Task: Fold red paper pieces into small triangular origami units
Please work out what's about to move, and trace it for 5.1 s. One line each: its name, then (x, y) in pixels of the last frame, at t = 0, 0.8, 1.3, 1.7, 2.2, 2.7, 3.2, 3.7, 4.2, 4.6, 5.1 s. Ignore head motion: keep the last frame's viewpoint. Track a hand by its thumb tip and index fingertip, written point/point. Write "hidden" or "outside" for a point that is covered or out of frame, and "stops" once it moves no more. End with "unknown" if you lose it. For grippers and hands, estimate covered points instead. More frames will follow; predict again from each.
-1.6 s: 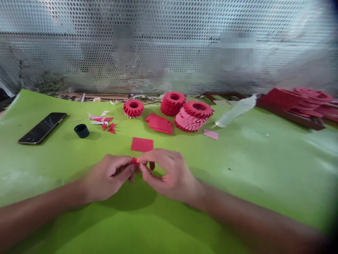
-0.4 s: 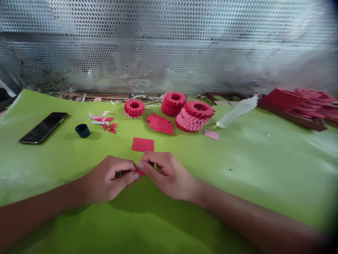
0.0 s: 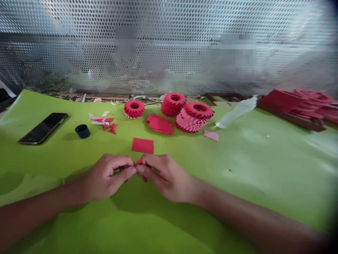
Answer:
small folded red paper triangle: (138, 163) (94, 130) stops
red paper rectangle: (143, 146) (143, 146) (138, 154) (136, 166) (133, 159) (134, 162) (136, 162) (136, 158) (139, 155) (137, 172) (133, 182)
left hand: (136, 168)/(127, 181) (117, 138)/(121, 135) (131, 160)/(133, 157) (137, 175)/(139, 154) (134, 158)/(134, 159) (134, 157)/(133, 162) (134, 158)/(134, 162) (133, 162)/(136, 159) (124, 141)/(129, 145) (132, 161)/(132, 152) (139, 171)/(136, 170)
right hand: (138, 166)/(144, 178) (143, 151)/(146, 140) (144, 155)/(138, 153) (138, 157)/(133, 158) (139, 159)/(135, 161) (138, 162)/(134, 162) (134, 170)/(136, 171) (133, 164)/(142, 169) (140, 160)/(144, 167) (146, 169)/(139, 172) (139, 185)/(134, 185)

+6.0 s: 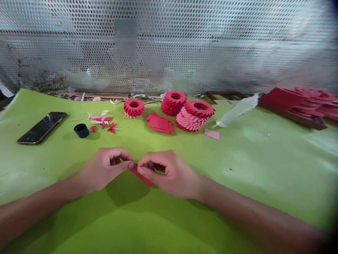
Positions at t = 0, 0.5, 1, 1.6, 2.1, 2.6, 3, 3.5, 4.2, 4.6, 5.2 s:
red paper rectangle: (140, 174) (139, 170) (136, 176) (137, 176) (138, 174) (137, 166) (137, 164) (137, 164) (137, 164) (137, 165) (138, 162)
left hand: (136, 162)/(131, 168) (132, 157)/(129, 162) (137, 166)/(131, 173) (134, 168)/(133, 176) (134, 172)/(134, 177) (132, 163)/(132, 168) (134, 164)/(131, 169) (134, 165)/(132, 169) (134, 166)/(132, 170) (134, 166)/(130, 177) (135, 165)/(130, 175)
right hand: (139, 169)/(138, 174) (155, 165)/(135, 169) (140, 181)/(136, 181) (143, 173)/(142, 179) (143, 172)/(142, 178) (139, 169)/(138, 158) (140, 163)/(140, 167) (139, 165)/(139, 166) (140, 163)/(138, 165) (139, 163)/(136, 167) (142, 158)/(139, 164)

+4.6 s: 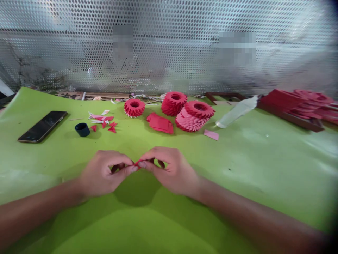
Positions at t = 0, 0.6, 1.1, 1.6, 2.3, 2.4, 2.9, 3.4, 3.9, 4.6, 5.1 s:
red paper rectangle: (137, 164) (138, 161) (136, 169) (137, 164) (139, 174) (135, 171) (138, 170) (139, 170) (143, 169) (140, 169) (139, 153)
left hand: (134, 165)/(130, 175) (136, 164)/(130, 174) (132, 164)/(135, 170) (135, 165)/(129, 176) (141, 175)/(123, 181) (140, 178)/(123, 181) (133, 178)/(133, 169) (134, 183)/(142, 177) (135, 187)/(145, 178) (134, 184)/(144, 178) (137, 169)/(134, 173)
right hand: (140, 162)/(137, 166) (142, 157)/(139, 163) (142, 167)/(141, 171) (143, 159)/(140, 156) (138, 186)/(131, 167) (140, 176)/(133, 167) (147, 175)/(141, 176) (146, 171)/(146, 170) (143, 166)/(147, 166) (142, 166)/(142, 155) (142, 159)/(146, 159)

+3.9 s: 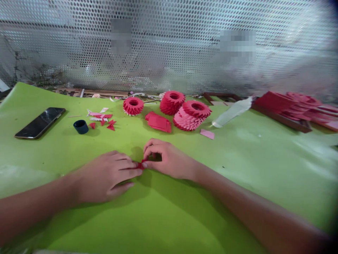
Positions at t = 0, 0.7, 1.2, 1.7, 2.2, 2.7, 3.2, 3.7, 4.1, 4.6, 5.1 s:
red paper rectangle: (141, 166) (138, 166) (137, 151) (134, 152) (133, 168) (133, 172) (135, 173) (134, 173) (135, 171) (135, 162) (136, 158)
left hand: (133, 183)/(143, 174) (132, 180)/(142, 175) (135, 166)/(132, 170) (132, 156)/(130, 168) (134, 163)/(127, 176) (133, 160)/(127, 176) (134, 162)/(124, 177) (132, 162)/(127, 177) (133, 163)/(131, 175) (135, 160)/(127, 176) (131, 156)/(132, 161)
right hand: (141, 163)/(145, 163) (140, 163)/(140, 152) (141, 156)/(144, 156) (137, 159)/(139, 160) (144, 166)/(135, 170) (146, 172)/(133, 171) (133, 167)/(138, 173) (132, 170)/(139, 175) (135, 170)/(137, 174) (142, 167)/(138, 166) (142, 164)/(143, 166)

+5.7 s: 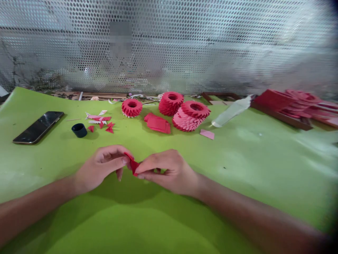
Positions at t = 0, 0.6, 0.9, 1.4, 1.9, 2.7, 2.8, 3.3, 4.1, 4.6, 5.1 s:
red paper rectangle: (133, 165) (136, 158) (136, 159) (135, 164) (138, 165) (140, 167) (140, 167) (138, 165) (135, 169) (133, 165) (133, 166)
left hand: (129, 161)/(132, 163) (130, 158)/(133, 149) (137, 162)/(130, 177) (136, 165)/(126, 178) (136, 166)/(128, 176) (137, 166)/(128, 178) (136, 166)/(126, 180) (135, 168)/(126, 178) (130, 162)/(126, 169) (129, 162)/(130, 174) (130, 162)/(130, 174)
right hand: (138, 177)/(134, 176) (136, 163)/(139, 154) (134, 169)/(135, 153) (136, 162)/(139, 170) (133, 165)/(138, 172) (133, 171)/(140, 174) (134, 169)/(140, 173) (134, 166)/(139, 172) (138, 171)/(142, 178) (143, 155)/(140, 169) (136, 165)/(140, 174)

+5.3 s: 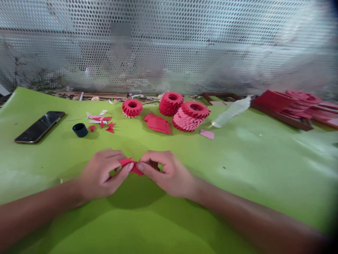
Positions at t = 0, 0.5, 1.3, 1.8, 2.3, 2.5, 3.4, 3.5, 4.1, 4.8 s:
red paper rectangle: (133, 166) (133, 164) (134, 173) (133, 175) (136, 162) (133, 158) (135, 161) (136, 163) (140, 164) (138, 165)
left hand: (130, 162)/(127, 175) (129, 159)/(131, 168) (135, 165)/(138, 165) (137, 167)/(138, 161) (135, 163)/(128, 175) (133, 157)/(130, 167) (134, 159)/(122, 172) (134, 161)/(123, 173) (133, 169)/(133, 171) (135, 164)/(132, 169)
right hand: (133, 167)/(141, 175) (137, 162)/(139, 171) (135, 167)/(140, 172) (134, 167)/(138, 174) (140, 155)/(140, 164) (136, 162)/(141, 171) (133, 165)/(142, 175) (134, 166)/(142, 176) (135, 163)/(141, 170) (136, 165)/(143, 174)

